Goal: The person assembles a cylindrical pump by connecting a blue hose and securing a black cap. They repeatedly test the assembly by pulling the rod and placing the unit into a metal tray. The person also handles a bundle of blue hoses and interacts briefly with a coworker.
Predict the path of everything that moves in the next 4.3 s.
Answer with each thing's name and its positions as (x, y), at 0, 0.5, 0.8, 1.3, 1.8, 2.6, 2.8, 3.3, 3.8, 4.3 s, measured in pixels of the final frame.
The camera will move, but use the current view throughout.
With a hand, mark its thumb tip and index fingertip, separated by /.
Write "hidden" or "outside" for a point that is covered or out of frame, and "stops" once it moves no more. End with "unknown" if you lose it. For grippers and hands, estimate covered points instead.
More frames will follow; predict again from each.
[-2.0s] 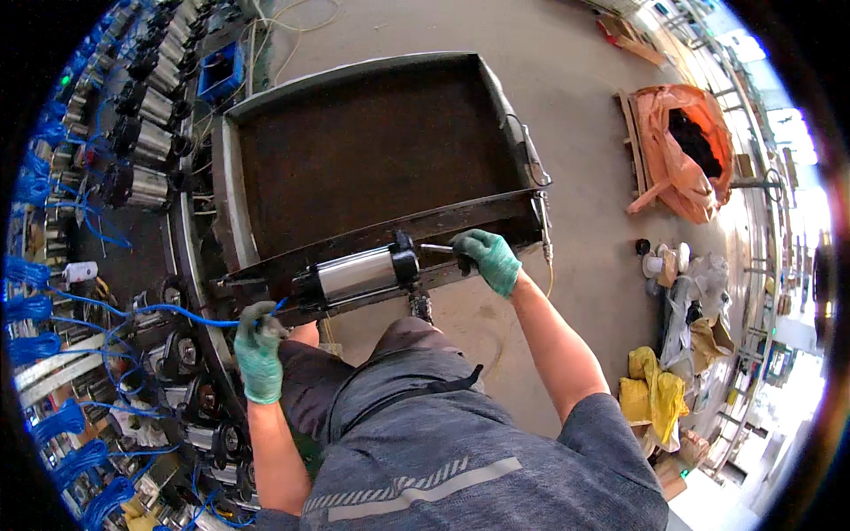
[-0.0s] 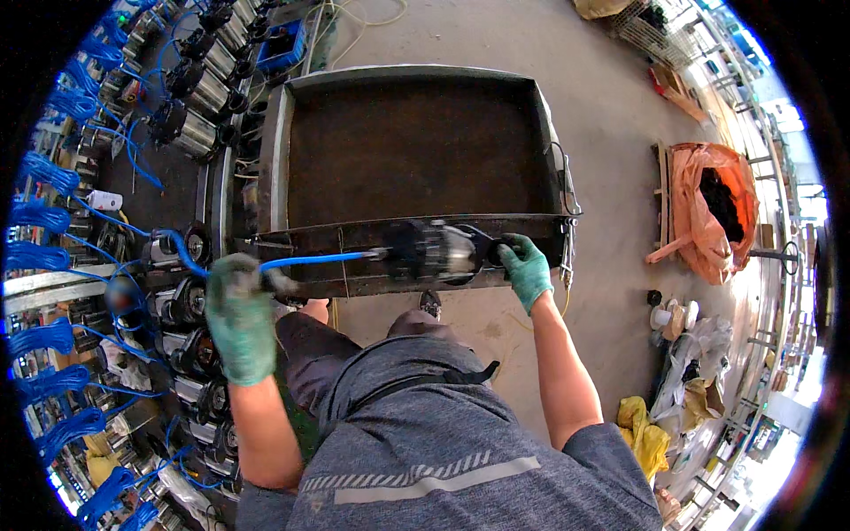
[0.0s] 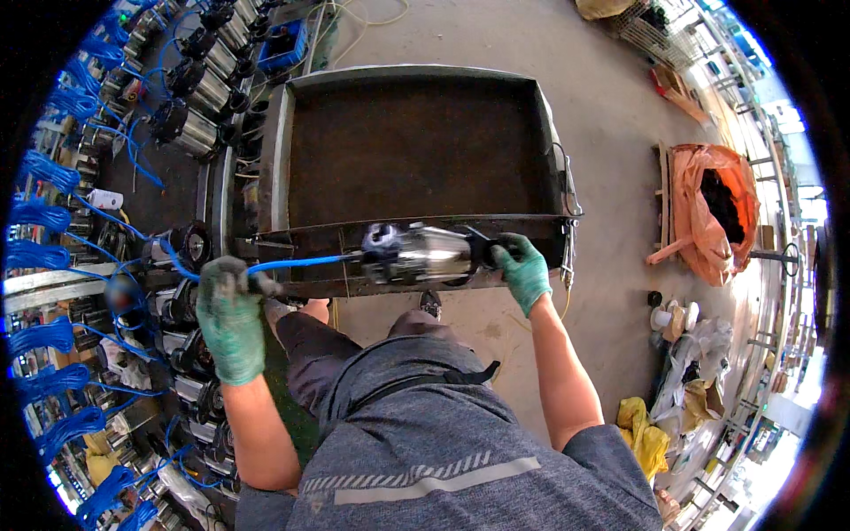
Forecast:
steel pump with black ends and blue cable: (421, 255) (404, 261) (474, 254) (440, 250) (216, 205) (175, 201) stops
large rectangular metal tank cart: (418, 166) (418, 166) (418, 166) (418, 166) (418, 166) (418, 166) (418, 166) (412, 173) (414, 168) (408, 134)
left hand: (224, 272)/(240, 266) (213, 301)/(228, 294) (354, 271)/(353, 260) (245, 254)/(261, 252) (99, 224)/(102, 218) (155, 220)/(155, 215) (243, 215)/(242, 216) (305, 203)/(299, 223) (300, 190)/(296, 208) (299, 136)/(292, 152)
right hand: (493, 251)/(496, 240) (481, 253)/(481, 238) (501, 257)/(502, 240) (504, 265)/(494, 246) (301, 183)/(304, 176) (211, 169)/(225, 160) (374, 160)/(379, 162) (490, 194)/(492, 202) (490, 177)/(491, 186) (479, 121)/(485, 131)

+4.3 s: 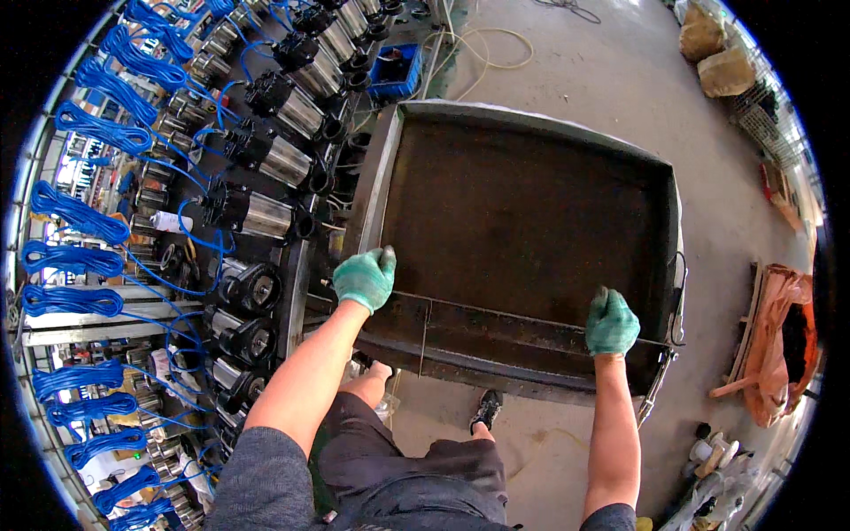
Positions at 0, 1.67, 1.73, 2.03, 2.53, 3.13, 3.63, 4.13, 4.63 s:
large rectangular metal tank cart: (518, 242) (527, 150) (529, 146) (534, 136) (530, 134) (526, 145) (523, 130) stops
left hand: (391, 249)/(381, 259) (419, 115)/(406, 134) (419, 116)/(407, 134) (426, 121)/(417, 138) (433, 124)/(423, 138) (251, 219)/(255, 224) (192, 236)/(201, 232) (199, 208)/(219, 205) (197, 209)/(212, 208)
right hand: (602, 290)/(603, 300) (609, 151)/(613, 167) (609, 152)/(613, 167) (613, 158)/(616, 173) (616, 171)/(618, 185) (609, 161)/(612, 175) (649, 221)/(640, 228) (580, 377)/(568, 390) (608, 232)/(602, 235)

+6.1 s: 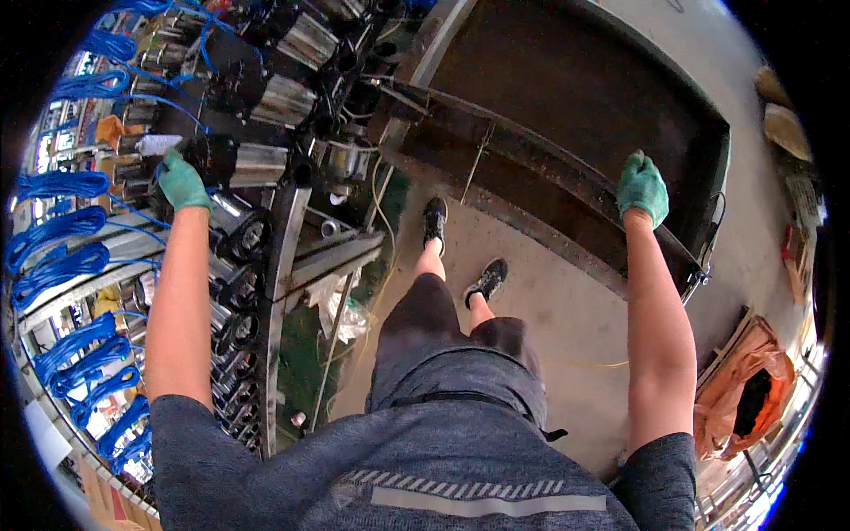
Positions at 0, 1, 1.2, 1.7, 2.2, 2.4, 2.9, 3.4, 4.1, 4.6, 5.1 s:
steel pump with black ends and blue cable: (248, 165) (248, 165) (248, 165) (248, 165) (248, 165) (248, 165) (248, 165) (248, 165) (273, 151) (482, 225) (525, 206)
large rectangular metal tank cart: (558, 119) hidden hidden hidden hidden hidden (578, 119) stops
left hand: (168, 150)/(180, 150) (346, 364)/(345, 355) (385, 392)/(387, 387) (392, 379)/(395, 373) (407, 382)/(410, 375) (406, 387)/(408, 384) (394, 399)/(398, 388) (305, 323)/(307, 308) (207, 154)/(235, 157) (313, 205)/(370, 238) (432, 148)/(438, 170)
right hand: (639, 153)/(639, 163) (546, 334)/(542, 322) (449, 344)/(442, 344) (463, 328)/(462, 322) (463, 344)/(462, 339) (481, 360)/(481, 355) (499, 396)/(493, 391) (532, 376)/(524, 375) (577, 321)/(567, 318) (535, 278)/(539, 237) (591, 244)/(597, 223)

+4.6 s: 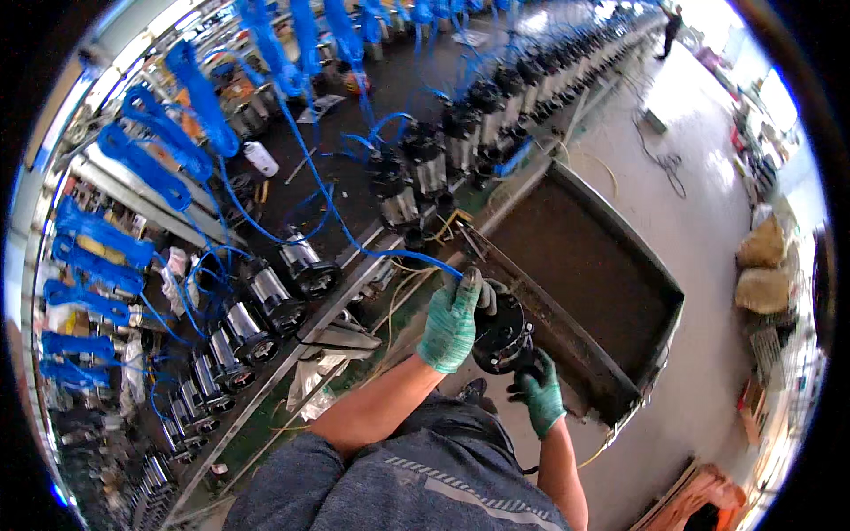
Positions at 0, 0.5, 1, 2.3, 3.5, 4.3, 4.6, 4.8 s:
steel pump with black ends and blue cable: (502, 333) (518, 342) (504, 313) (487, 298) (489, 309) (493, 311) (495, 312) (499, 315)
left hand: (468, 266)/(479, 296) (480, 277)/(475, 294) (497, 295)/(496, 284) (481, 301)/(480, 275) (485, 309)/(479, 282) (488, 311)/(479, 282) (487, 311)/(479, 282) (494, 315)/(484, 285)
right hand: (528, 375)/(535, 351) (568, 359)/(574, 348) (563, 341)/(567, 334) (604, 410)/(605, 415) (568, 356)/(561, 363) (570, 355)/(556, 365) (566, 367)/(567, 358) (568, 361)/(562, 357)

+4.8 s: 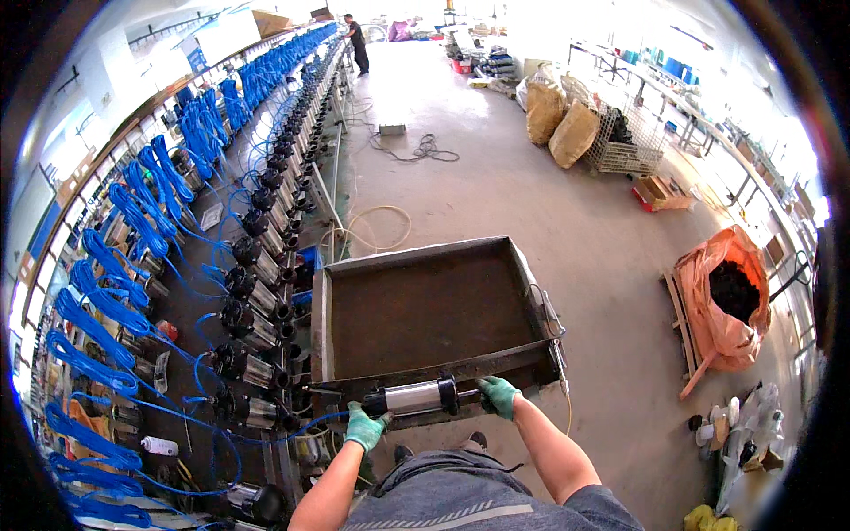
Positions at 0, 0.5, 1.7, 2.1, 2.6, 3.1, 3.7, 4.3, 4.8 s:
steel pump with black ends and blue cable: (412, 398) (412, 398) (407, 398) (402, 401) (404, 401) (406, 402) (405, 401) (390, 404) (377, 407)
metal air nozzle on yellow hose: (559, 368) (559, 368) (559, 368) (556, 357) (527, 403) (505, 410) (510, 408) (556, 354) (565, 357)
left hand: (394, 415)/(369, 404) (390, 415)/(366, 402) (384, 415)/(366, 403) (383, 419)/(363, 406) (380, 420)/(361, 406) (383, 421)/(355, 405) (381, 422)/(359, 407) (372, 422)/(353, 413) (363, 423)/(343, 412)
right hand: (477, 383)/(472, 384) (473, 379)/(478, 393) (472, 378)/(475, 387) (552, 372)/(568, 369) (505, 372)/(502, 376) (492, 378)/(485, 385) (496, 379)/(491, 382) (546, 333)/(551, 341) (467, 397)/(464, 391)

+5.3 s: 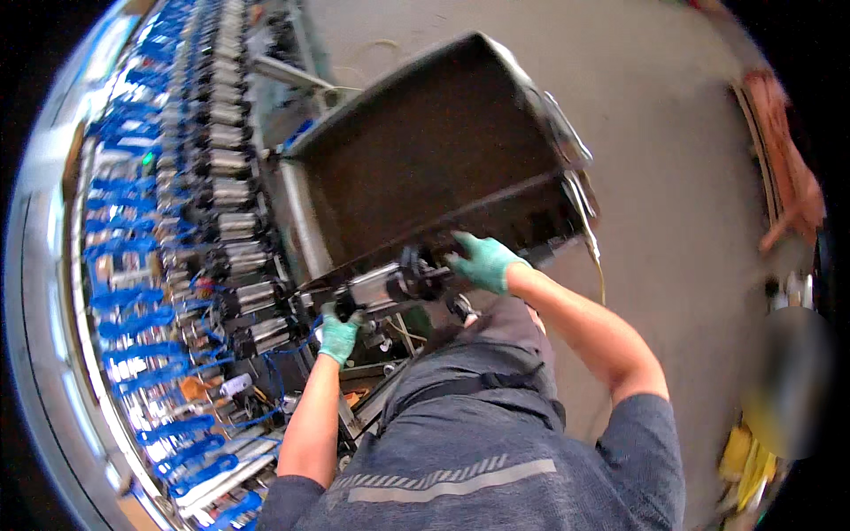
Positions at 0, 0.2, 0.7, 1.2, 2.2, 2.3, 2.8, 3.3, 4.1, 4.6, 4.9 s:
steel pump with black ends and blue cable: (379, 287) (389, 280) (406, 269) (409, 259) (393, 273) (395, 272) (393, 272) (382, 281) (392, 280) (413, 268) (422, 258)
thin metal rod with brass tip: (440, 272) (447, 267) (463, 256) (471, 246) (523, 217) (576, 207) (585, 217) (582, 225) hidden hidden hidden
left hand: (365, 306)/(348, 294) (367, 308)/(346, 295) (386, 295)/(360, 288) (389, 289)/(361, 279) (373, 299)/(355, 285) (371, 299)/(354, 287) (371, 300)/(352, 289) (369, 306)/(347, 298) (376, 309)/(355, 292) (276, 348)/(274, 343) (186, 364)/(188, 375)
right hand: (455, 260)/(457, 243) (462, 269)/(466, 258) (472, 246)/(478, 256) (484, 261)/(468, 240) (534, 237)/(533, 228) (575, 228)/(578, 221) (571, 237)/(588, 227) (431, 269)/(427, 260) (443, 262)/(442, 253) (432, 252)/(432, 232) (443, 255)/(434, 225)

